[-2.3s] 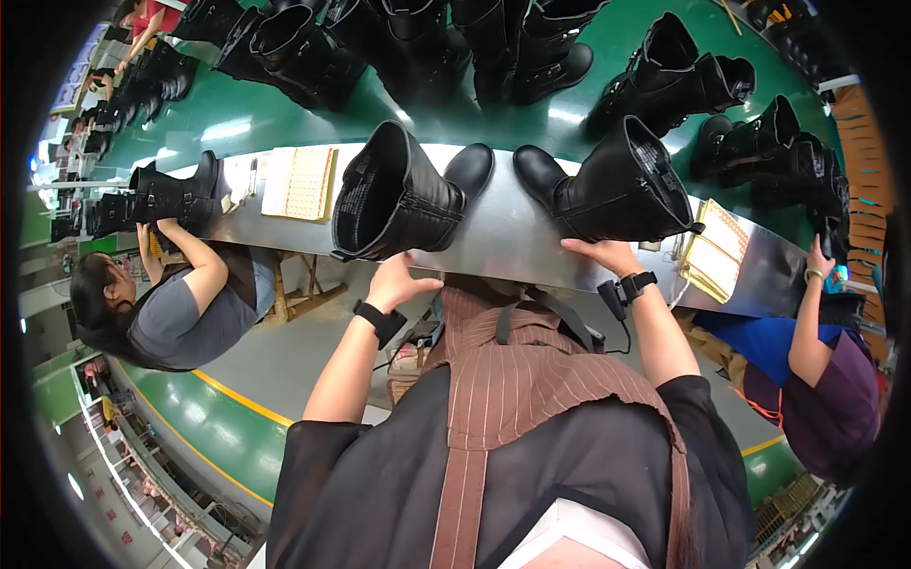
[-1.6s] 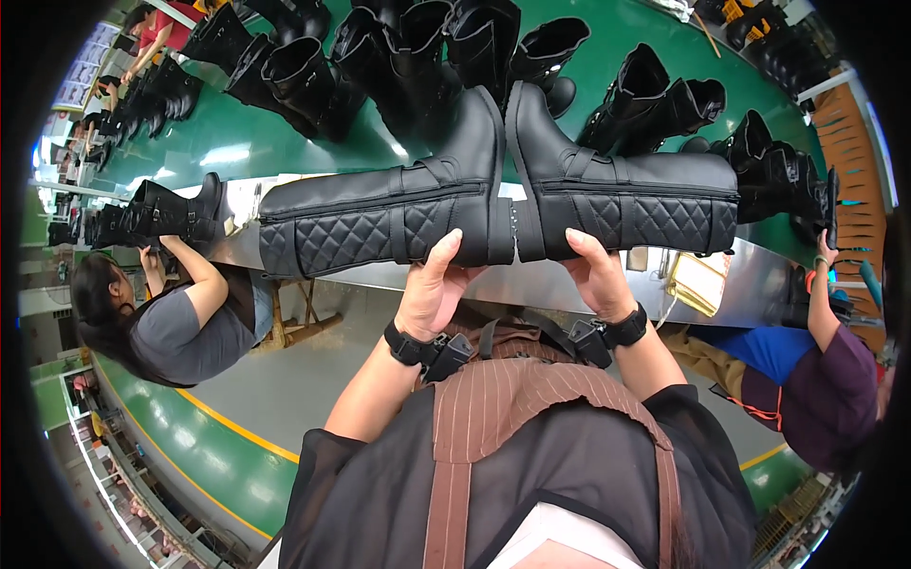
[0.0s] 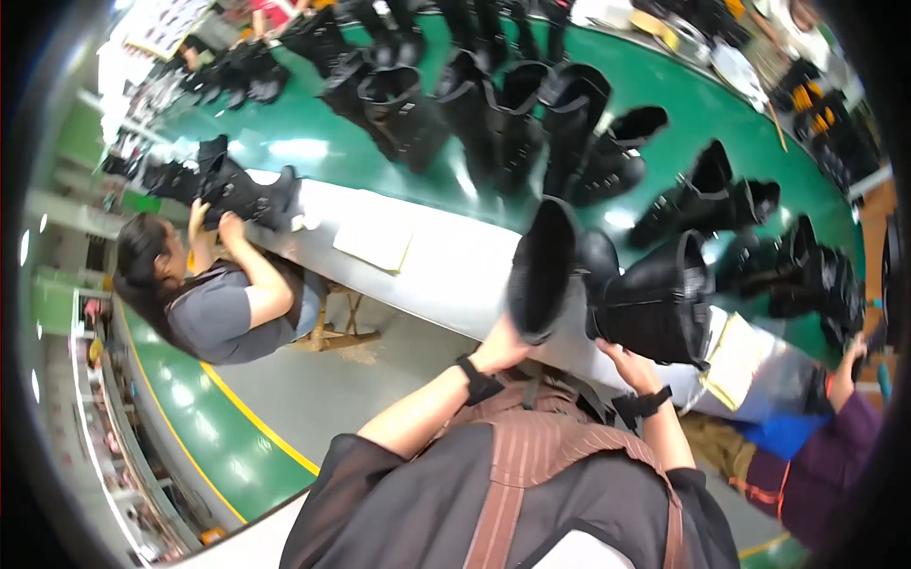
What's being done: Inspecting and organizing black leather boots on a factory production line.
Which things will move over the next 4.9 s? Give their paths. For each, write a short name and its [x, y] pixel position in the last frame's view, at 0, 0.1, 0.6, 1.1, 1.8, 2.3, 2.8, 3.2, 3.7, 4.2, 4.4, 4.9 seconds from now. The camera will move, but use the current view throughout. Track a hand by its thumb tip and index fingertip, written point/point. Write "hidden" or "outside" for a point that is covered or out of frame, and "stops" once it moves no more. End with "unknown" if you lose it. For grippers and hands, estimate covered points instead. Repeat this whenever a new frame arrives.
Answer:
black quilted leather boot: [541, 270] [566, 276] [544, 288] [544, 288] [544, 288] [544, 288] [544, 288] [536, 282] [539, 284] [534, 285] [559, 293] [559, 293]
black quilted leather boot: [643, 302] [627, 294] [638, 310] [643, 301] [643, 301] [643, 301] [643, 301] [643, 301] [643, 301] [643, 301] [643, 301] [667, 313]
black quilted leather boot: [403, 117] [403, 117] [403, 117] [434, 114] [426, 92] [386, 108] stops
left hand: [544, 345]/[541, 303] [546, 340]/[541, 292] [495, 253]/[474, 220] [454, 138]/[440, 112] [427, 122]/[404, 99] [423, 158]/[409, 133] [515, 291]/[516, 242] [510, 288]/[517, 243] [508, 286]/[515, 242] [509, 293]/[511, 241] [540, 292]/[565, 239] [635, 310]/[670, 294]
right hand: [599, 342]/[599, 325] [593, 347]/[601, 327] [608, 353]/[616, 344] [828, 486]/[827, 473] [621, 376]/[624, 365] [668, 375]/[681, 362] [658, 372]/[668, 352] [565, 354]/[542, 323] [565, 353]/[538, 320] [607, 358]/[603, 329] [712, 318]/[717, 308] [690, 280]/[678, 291]

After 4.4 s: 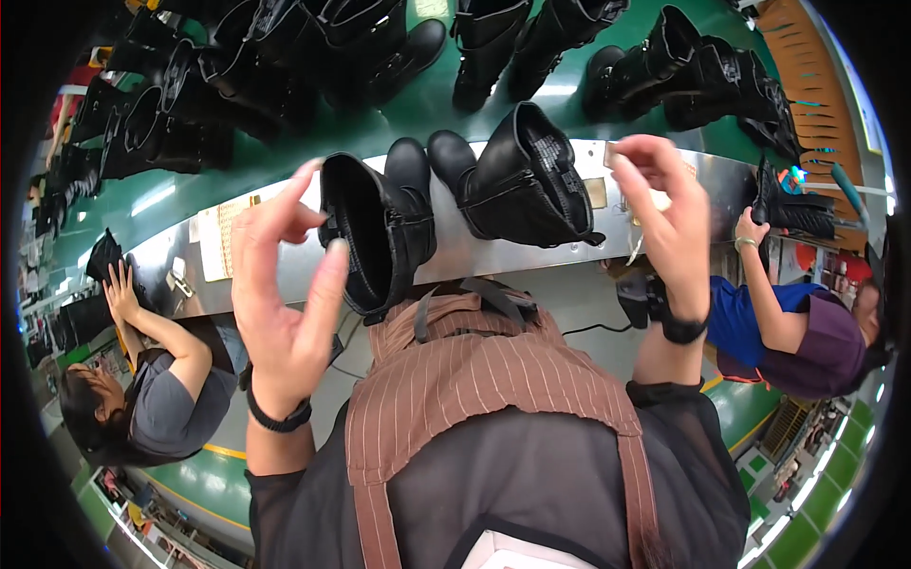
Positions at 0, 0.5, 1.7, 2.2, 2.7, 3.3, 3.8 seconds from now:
black quilted leather boot: [515, 182] [548, 179] [440, 193] [467, 154] [462, 192] [496, 182] [489, 181]
left hand: [339, 255]/[322, 177] [494, 201]/[536, 159] [499, 314]/[466, 247] [541, 271]/[490, 195] [436, 317]/[452, 298] [298, 187]/[288, 159] [144, 146]/[121, 142]
right hand: [612, 168]/[614, 152] [563, 128]/[555, 145] [487, 229]/[474, 148] [516, 161]/[516, 116] [516, 234]/[513, 166] [506, 229]/[530, 174] [505, 218]/[528, 169]

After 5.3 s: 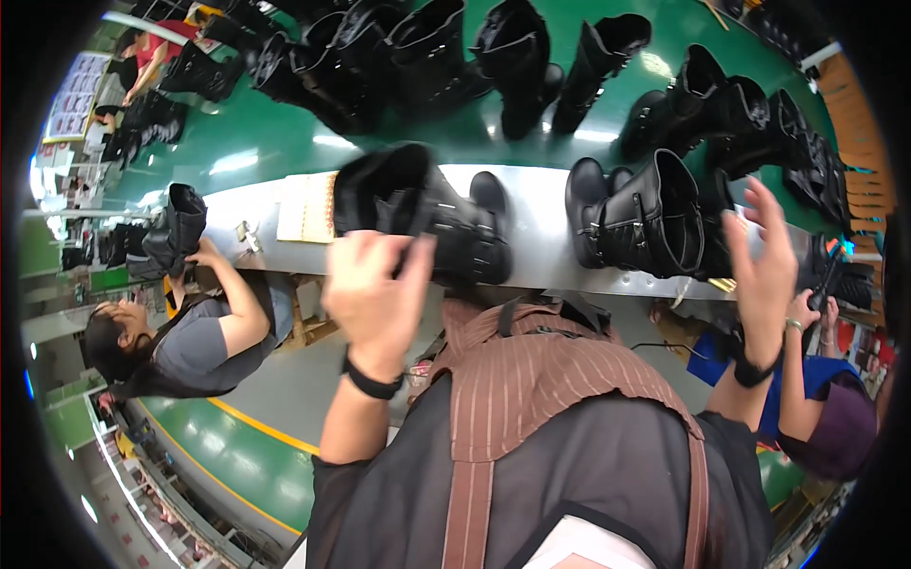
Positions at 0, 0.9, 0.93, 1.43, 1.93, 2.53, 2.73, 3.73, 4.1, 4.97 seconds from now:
black quilted leather boot: [712, 225] [712, 225] [712, 225] [712, 225] [712, 225] [712, 225] [712, 225] [712, 225] [712, 225] [678, 222]
black quilted leather boot: [420, 228] [412, 268] [414, 267] [416, 259] [400, 269] stops
black quilted leather boot: [448, 199] [464, 274] [464, 276] [457, 287] [466, 281] [516, 270] [518, 261] [502, 256] [508, 251] [529, 219]
left hand: [421, 249]/[401, 246] [374, 304]/[355, 272] [375, 304]/[356, 272] [366, 300]/[352, 270] [373, 285]/[362, 258] [506, 208]/[513, 195] [501, 190]/[506, 179] [476, 184]/[480, 172] [295, 187]/[304, 165] [409, 303]/[413, 296]
right hand: [726, 223]/[744, 187] [489, 278]/[458, 252] [490, 279]/[459, 253] [494, 283]/[464, 259] [566, 247]/[587, 214] [563, 245]/[562, 235] [560, 234]/[557, 226] [536, 227]/[535, 226] [547, 219]/[548, 212] [621, 280]/[652, 272]

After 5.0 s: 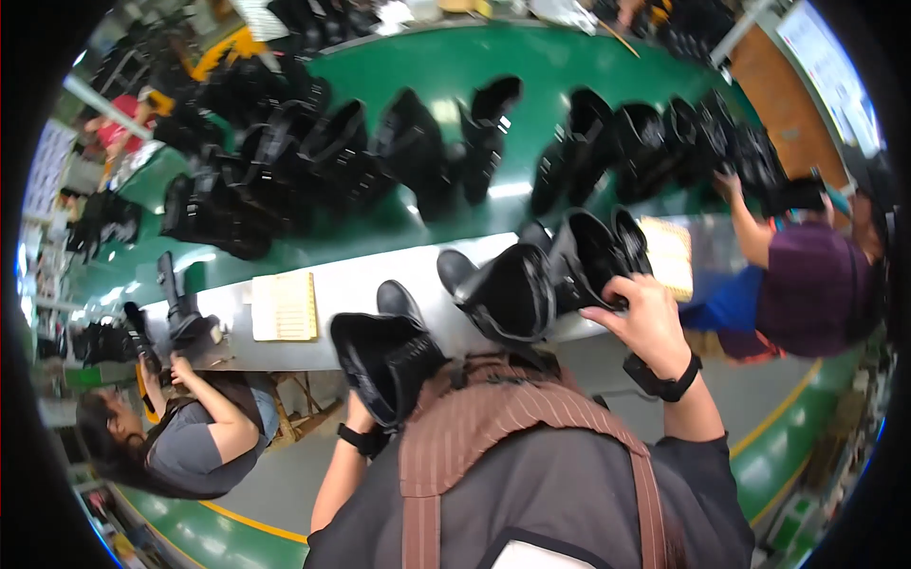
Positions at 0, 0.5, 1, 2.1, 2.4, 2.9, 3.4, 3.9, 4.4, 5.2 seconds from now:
black quilted leather boot: [581, 263] [767, 250] outside [373, 47] [373, 47] hidden hidden hidden hidden hidden
black quilted leather boot: [626, 253] [774, 201] outside [413, 39] [413, 39] hidden hidden hidden hidden hidden
black quilted leather boot: [387, 356] [387, 356] [387, 356] [386, 357] [375, 353] [373, 323] [377, 298] [389, 308] [387, 301] [370, 307]
black quilted leather boot: [501, 292] [501, 292] [501, 292] [501, 292] [501, 292] [544, 257] [570, 264] [584, 255] stops
left hand: [397, 386]/[399, 379] [374, 411]/[374, 410] [401, 458]/[397, 452] [398, 429]/[390, 419] [420, 412]/[417, 408] [403, 349]/[392, 336] [409, 351]/[362, 316] [392, 395]/[408, 377] [425, 363]/[404, 336] [415, 337]/[402, 329]
right hand: [591, 315]/[615, 301] [863, 256]/[867, 242] unknown

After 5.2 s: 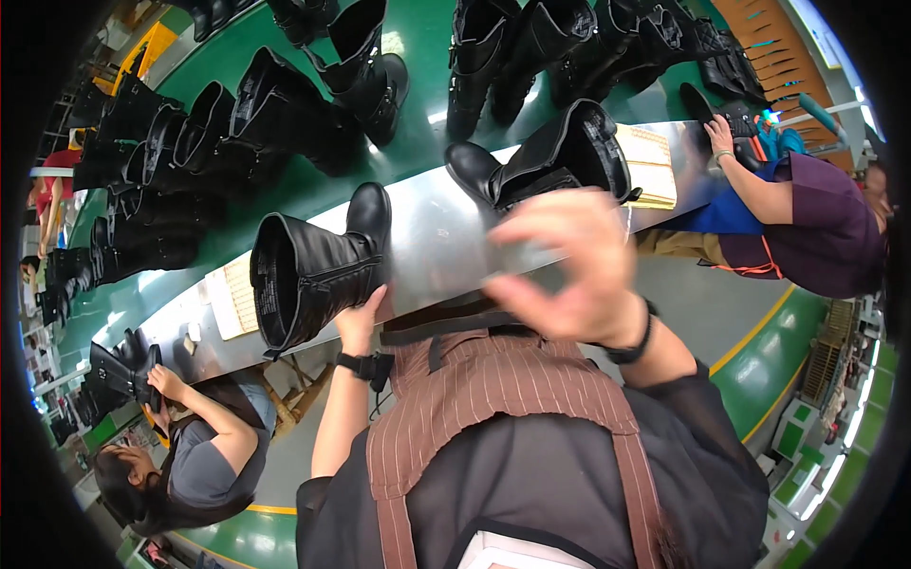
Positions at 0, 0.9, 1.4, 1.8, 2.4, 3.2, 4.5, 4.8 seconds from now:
black quilted leather boot: [548, 164] [580, 164] [577, 162] [582, 166] [575, 166] [570, 157] [543, 168] [544, 170]
small metal thread snips: hidden hidden [606, 167] [644, 153] [594, 158] [578, 156] hidden hidden
left hand: [378, 289]/[363, 282] [547, 171]/[535, 134] [524, 178]/[541, 166] [529, 196]/[544, 184] [534, 190]/[543, 178] [540, 184]/[549, 171] [496, 212]/[495, 229] [517, 204]/[519, 225]
right hand: [501, 277]/[500, 228] [612, 226]/[599, 206] [609, 181]/[619, 173] [645, 161]/[643, 160] [608, 170]/[614, 143] [586, 168]/[590, 142] [513, 224]/[516, 203] [512, 223]/[512, 208]

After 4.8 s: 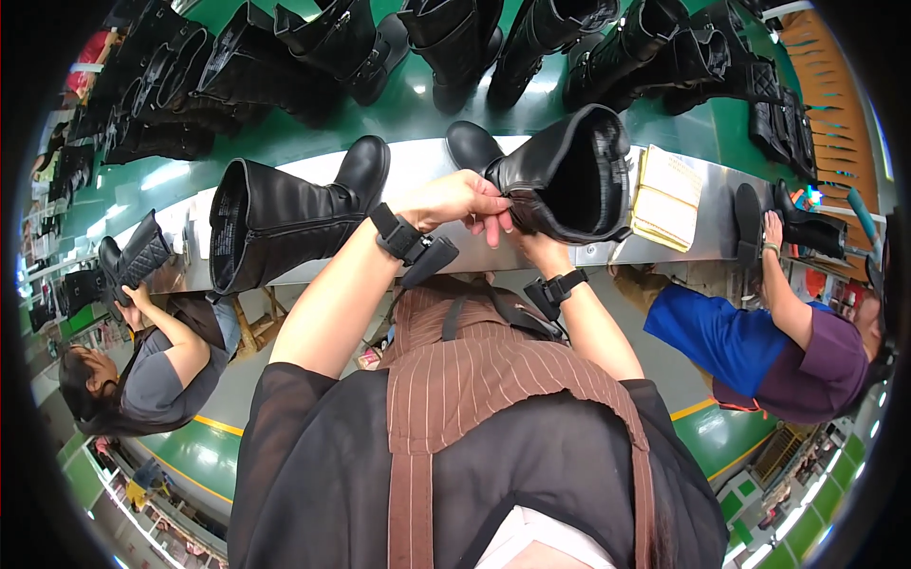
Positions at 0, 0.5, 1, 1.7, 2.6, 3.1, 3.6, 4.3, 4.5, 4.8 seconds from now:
black quilted leather boot: [296, 216] [296, 216] [296, 216] [270, 222] [310, 266] [335, 39] [273, 29] [289, 36] [288, 39] [269, 50]
black quilted leather boot: [555, 174] [548, 174] [548, 172] [551, 172] [520, 259] [530, 9] outside outside outside outside
left hand: [509, 205]/[506, 228] [505, 202]/[482, 238] [448, 274]/[452, 281] [338, 229]/[346, 205] [298, 205]/[292, 150] [312, 179]/[360, 154] [269, 182]/[316, 141] [267, 182]/[305, 141] [268, 180]/[306, 140] [265, 200]/[334, 154]
right hand: [507, 219]/[512, 203] [498, 224]/[510, 199] [499, 230]/[509, 199] [468, 229]/[465, 202] [512, 181]/[511, 102] [504, 154]/[438, 140] [549, 141]/[497, 116] [538, 135]/[491, 112] [538, 134]/[490, 112] [488, 194]/[461, 147]

